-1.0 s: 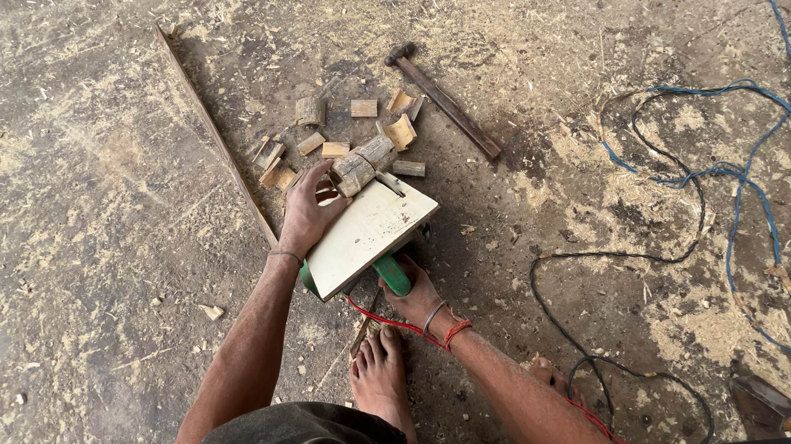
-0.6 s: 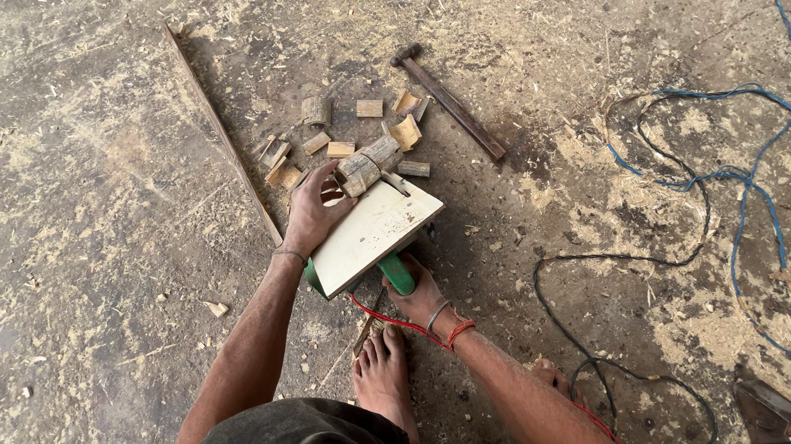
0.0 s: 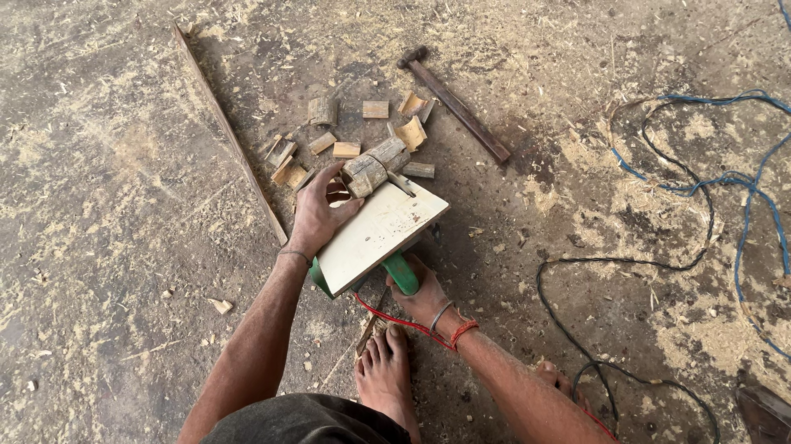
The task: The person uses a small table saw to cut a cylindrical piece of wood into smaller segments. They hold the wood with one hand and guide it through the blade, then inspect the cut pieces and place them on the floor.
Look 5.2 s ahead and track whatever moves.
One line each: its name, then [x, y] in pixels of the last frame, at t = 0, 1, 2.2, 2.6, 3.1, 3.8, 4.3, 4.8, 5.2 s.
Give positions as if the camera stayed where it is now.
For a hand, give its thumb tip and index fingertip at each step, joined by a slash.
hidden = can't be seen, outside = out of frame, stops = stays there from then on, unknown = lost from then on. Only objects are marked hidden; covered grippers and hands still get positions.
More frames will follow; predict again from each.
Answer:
cylindrical bamboo piece: [373, 166] [339, 158] [300, 151] [290, 137] [298, 172] [296, 179] [266, 179] [232, 141] [179, 146]
left hand: [361, 205]/[341, 165] [337, 190]/[311, 159] [307, 189]/[288, 154] [302, 165]/[284, 133] [296, 176]/[277, 162] [298, 184]/[278, 159] [241, 173]/[244, 167] [207, 122]/[213, 121] [137, 111]/[165, 121]
right hand: [393, 289]/[393, 277] [394, 288]/[393, 279] [391, 289]/[391, 280] [390, 289]/[390, 277] [390, 287]/[391, 274] [390, 287]/[390, 273] [386, 279]/[398, 263] [375, 273]/[398, 272] [301, 190]/[323, 159]

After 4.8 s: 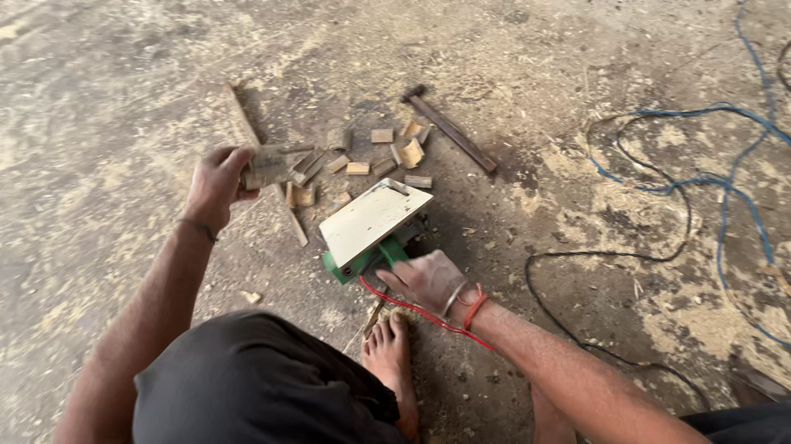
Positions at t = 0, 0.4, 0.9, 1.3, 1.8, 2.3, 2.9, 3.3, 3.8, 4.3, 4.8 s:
cylindrical bamboo piece: [266, 166] [227, 162] [244, 176] [255, 167] [257, 170] [284, 163] [295, 169] [296, 178] [292, 186] [283, 186] [272, 194]
small grey bamboo offcut: hidden hidden [311, 219] [317, 253] [322, 231] [327, 208] stops
left hand: [247, 151]/[252, 151] [200, 135]/[217, 145] [231, 156]/[237, 154] [240, 155]/[231, 152] [237, 150]/[238, 146] [269, 149]/[280, 126] [310, 153]/[285, 133] [314, 163]/[286, 145] [298, 165]/[280, 155] [256, 167]/[283, 151] [252, 189]/[264, 175]
right hand: [384, 276]/[405, 277] [318, 195]/[337, 174] [322, 202]/[313, 207] [308, 241]/[307, 249] [333, 205]/[340, 176] [316, 188]/[333, 165] [313, 190]/[333, 203] [310, 192]/[337, 204] [308, 198]/[319, 218] [347, 172]/[340, 181] [350, 183]/[343, 181]

